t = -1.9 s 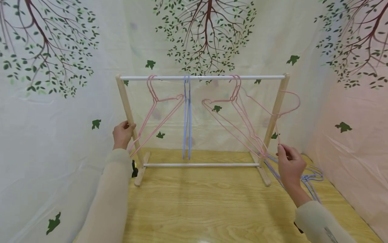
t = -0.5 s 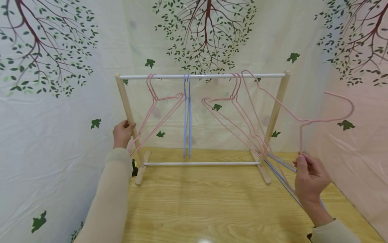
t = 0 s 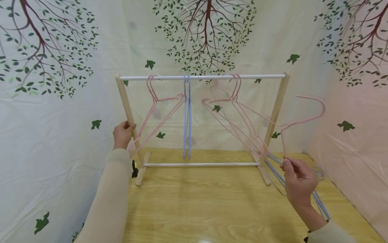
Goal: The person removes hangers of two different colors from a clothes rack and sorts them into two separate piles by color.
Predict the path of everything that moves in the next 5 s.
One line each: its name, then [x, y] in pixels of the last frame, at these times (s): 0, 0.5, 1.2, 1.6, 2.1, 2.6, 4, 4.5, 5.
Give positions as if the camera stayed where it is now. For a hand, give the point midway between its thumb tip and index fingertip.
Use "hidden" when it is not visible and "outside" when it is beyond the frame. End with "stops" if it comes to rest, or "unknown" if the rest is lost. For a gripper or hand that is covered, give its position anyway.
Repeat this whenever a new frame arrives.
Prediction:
pink wire hanger: [271, 136] [250, 157] [243, 178] [246, 186] [249, 192] stops
right hand: [285, 160] [270, 174] [264, 194] [269, 195] [273, 198] [272, 195] [275, 138] [258, 118] [250, 119]

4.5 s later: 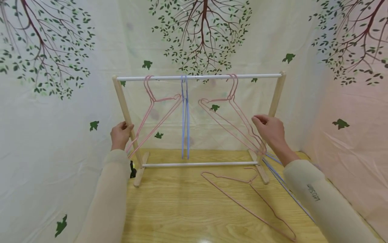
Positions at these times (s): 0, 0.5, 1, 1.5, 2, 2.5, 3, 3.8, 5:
pink wire hanger: [232, 113] [232, 113] [232, 113] [237, 110] [242, 106] [249, 109] [260, 114] [270, 142] [258, 194]
right hand: [254, 117] [247, 118] [247, 120] [251, 117] [257, 115] [266, 119] [277, 127] [287, 153] [278, 204]

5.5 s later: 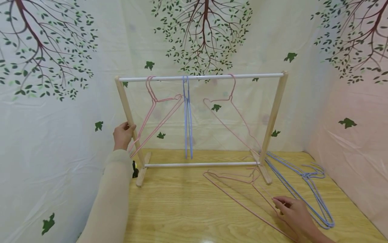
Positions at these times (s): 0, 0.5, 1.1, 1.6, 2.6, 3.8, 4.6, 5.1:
pink wire hanger: [231, 115] [231, 115] [231, 115] [231, 115] [231, 115] [230, 113] [231, 112] [237, 106]
right hand: [272, 199] [270, 196] [267, 199] [268, 189] [284, 139] [251, 118] [251, 119] [257, 117]

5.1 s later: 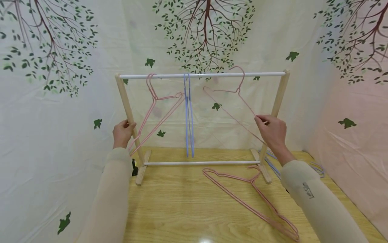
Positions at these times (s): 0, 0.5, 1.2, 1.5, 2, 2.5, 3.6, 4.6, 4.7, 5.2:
pink wire hanger: [236, 106] [241, 105] [248, 120] [251, 131] [248, 152] [246, 172] [248, 191] stops
right hand: [257, 117] [261, 119] [269, 136] [273, 147] [272, 167] [269, 184] [270, 199] [261, 181] [257, 175] [236, 144]

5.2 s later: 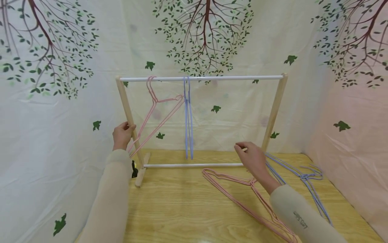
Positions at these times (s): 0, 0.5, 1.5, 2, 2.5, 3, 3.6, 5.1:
blue wire hanger: [191, 117] [191, 117] [192, 117] [196, 115] [205, 112] [215, 110] [221, 114] [274, 140]
right hand: [236, 145] [214, 126] [192, 123] [203, 120] [213, 118] [226, 117] [235, 124] [293, 161]

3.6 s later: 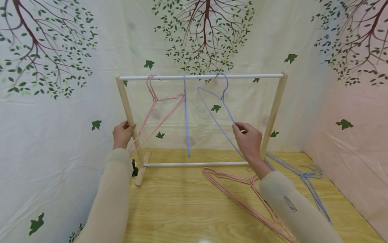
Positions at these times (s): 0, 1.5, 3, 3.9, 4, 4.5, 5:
blue wire hanger: [221, 114] [276, 142] hidden [296, 175] [293, 176] [295, 175] [301, 190]
right hand: [234, 124] [294, 163] unknown

